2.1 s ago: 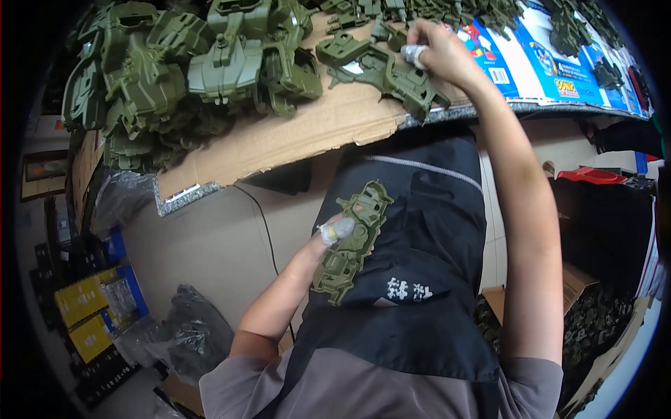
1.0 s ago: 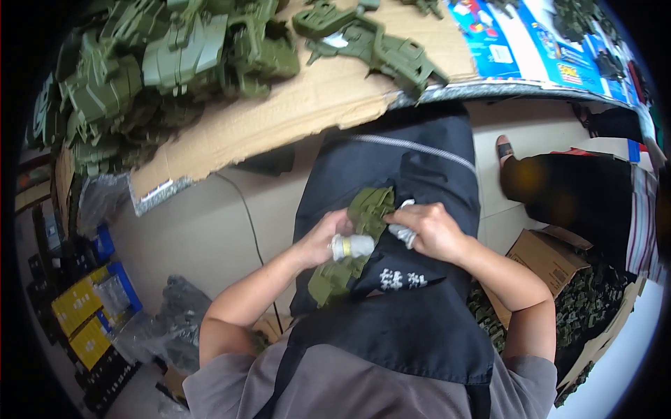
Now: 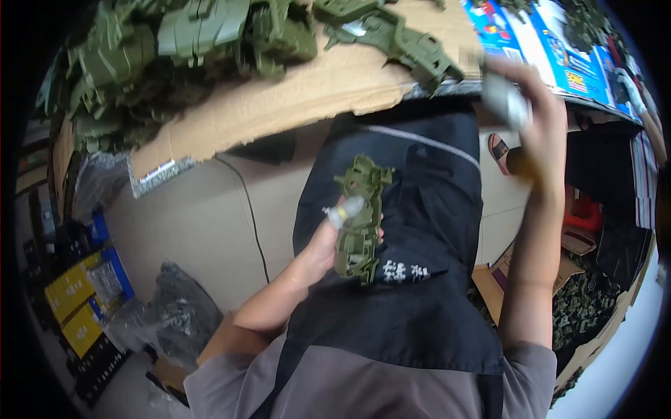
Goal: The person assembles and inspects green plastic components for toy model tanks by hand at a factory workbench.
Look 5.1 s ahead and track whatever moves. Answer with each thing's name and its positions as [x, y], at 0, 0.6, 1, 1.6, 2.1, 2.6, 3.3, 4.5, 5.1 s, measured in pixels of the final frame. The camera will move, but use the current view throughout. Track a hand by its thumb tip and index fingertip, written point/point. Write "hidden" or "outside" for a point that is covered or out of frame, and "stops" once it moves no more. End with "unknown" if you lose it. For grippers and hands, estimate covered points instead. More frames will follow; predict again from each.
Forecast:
green plastic toy hull half, inner: [360, 220] [374, 226] [373, 226] [314, 191] [284, 178] [368, 224] [344, 241] [357, 232] [383, 204]
green plastic toy hull half, outer: [390, 38] [390, 38] [390, 38] [394, 33] [311, 165] [370, 211] [349, 228] [362, 223] [389, 188]
small green plastic fitting: [384, 175] [399, 183] [398, 182] [316, 133] hidden hidden hidden hidden hidden
small green plastic fitting: [474, 61] [377, 259] [382, 255] [356, 220] hidden hidden hidden hidden hidden
left hand: [354, 201]/[369, 197] [374, 203]/[378, 192] [375, 201]/[380, 192] [311, 199]/[304, 157] [331, 196]/[303, 159] [365, 239]/[349, 176] [354, 238]/[378, 203] [332, 254]/[318, 202] [376, 224]/[335, 139]
right hand: [491, 102]/[487, 74] [402, 266]/[383, 260] [406, 260]/[399, 256] [431, 84]/[427, 32] [366, 242]/[362, 188] [409, 227]/[386, 183] [404, 235]/[384, 207] [336, 246]/[313, 201] [400, 202]/[408, 127]

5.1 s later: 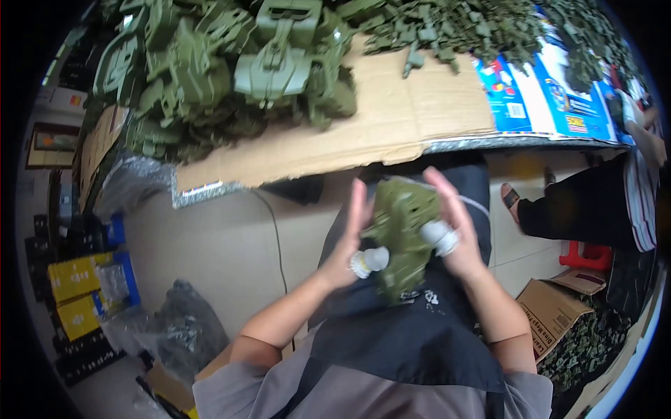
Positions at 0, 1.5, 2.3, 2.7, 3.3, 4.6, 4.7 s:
green plastic toy hull half, inner: hidden hidden [419, 179] [355, 204] [357, 244] [381, 258] [382, 253]
green plastic toy hull half, outer: hidden [574, 72] [434, 147] [435, 205] [422, 97] stops
small green plastic fitting: hidden hidden hidden hidden [451, 56] [412, 230] [412, 224]
right hand: [413, 239]/[422, 176] [567, 106]/[595, 92] [431, 207]/[475, 127] [451, 249]/[467, 147] [465, 68]/[461, 56] [435, 250]/[414, 234] [436, 241]/[418, 221]

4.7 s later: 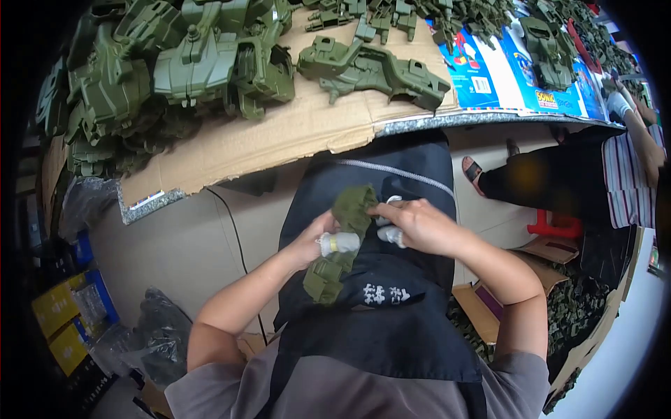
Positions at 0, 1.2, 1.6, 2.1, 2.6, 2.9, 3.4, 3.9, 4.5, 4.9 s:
green plastic toy hull half, inner: [341, 244] [346, 248] [315, 236] [298, 219] [289, 220] [281, 239] [310, 239] [326, 268] [327, 274] [328, 273]
green plastic toy hull half, outer: [372, 71] [372, 71] [372, 71] [372, 57] [324, 212] [298, 232] [307, 228] [329, 257] [332, 265] [332, 264]
small green plastic fitting: [369, 211] [368, 208] [329, 186] [310, 162] hidden hidden hidden hidden hidden hidden
small green plastic fitting: hidden [354, 277] [344, 268] [338, 247] hidden hidden hidden hidden hidden hidden
left hand: [349, 238]/[354, 207] [344, 227]/[349, 220] [310, 226]/[319, 201] [299, 224]/[292, 187] [326, 246]/[276, 206] [302, 253]/[282, 220] [274, 264]/[212, 217] [332, 272]/[348, 234] [326, 277]/[352, 234] [327, 272]/[353, 237]
right hand: [398, 226]/[376, 206] [375, 283]/[362, 280] [399, 168]/[385, 116] [432, 90]/[430, 65] [353, 268]/[359, 206] [346, 288]/[346, 224] [361, 262]/[348, 211] [380, 265]/[358, 234] [389, 268]/[362, 238] [377, 270]/[357, 239]

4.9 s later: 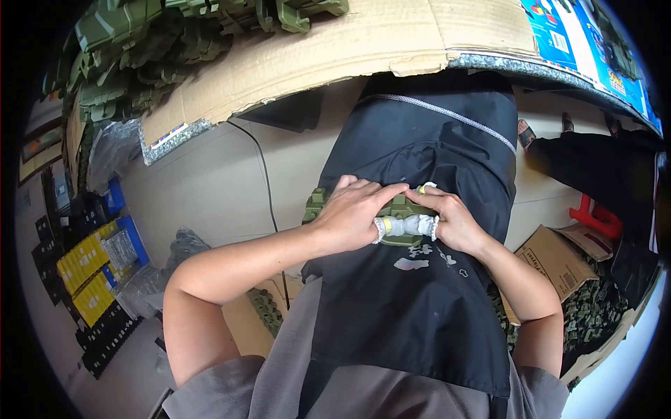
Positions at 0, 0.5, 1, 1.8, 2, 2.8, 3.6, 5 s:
green plastic toy hull half, inner: [369, 221] [368, 220] [371, 206] [408, 198] [425, 181] [474, 171] hidden hidden
green plastic toy hull half, outer: [373, 212] [373, 210] [372, 194] [405, 184] [429, 164] [463, 149] hidden hidden
left hand: [368, 220]/[402, 184] [369, 222]/[401, 182] [343, 217]/[332, 156] [379, 210]/[384, 133] [416, 207]/[371, 88] [415, 186]/[376, 36] unknown
right hand: [423, 225]/[406, 187] [426, 221]/[405, 188] [427, 204]/[428, 151] [417, 194]/[394, 122] [452, 174]/[467, 80] [512, 215]/[541, 152] [593, 78]/[618, 64] outside

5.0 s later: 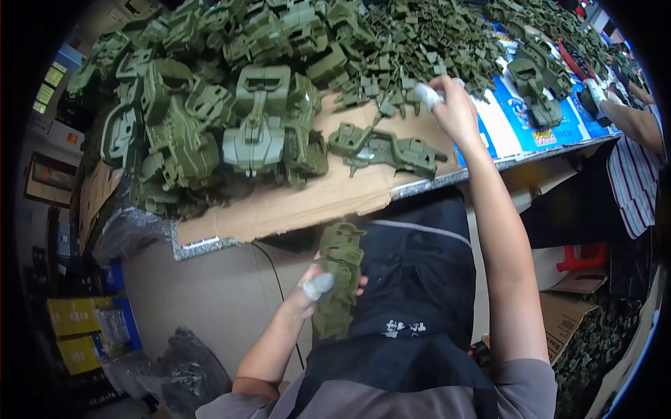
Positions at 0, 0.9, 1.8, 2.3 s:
green plastic toy hull half, inner: [338, 281] [364, 305] [360, 288] [361, 282]
small green plastic fitting: [413, 96] [392, 278] [387, 260] [385, 244]
left hand: [323, 264]/[344, 246] [379, 301]/[386, 280] [374, 298]/[382, 261] [361, 273]/[372, 252]
right hand: [419, 102]/[423, 90] [408, 289]/[395, 281] [416, 262]/[394, 251] [412, 117]/[401, 100]

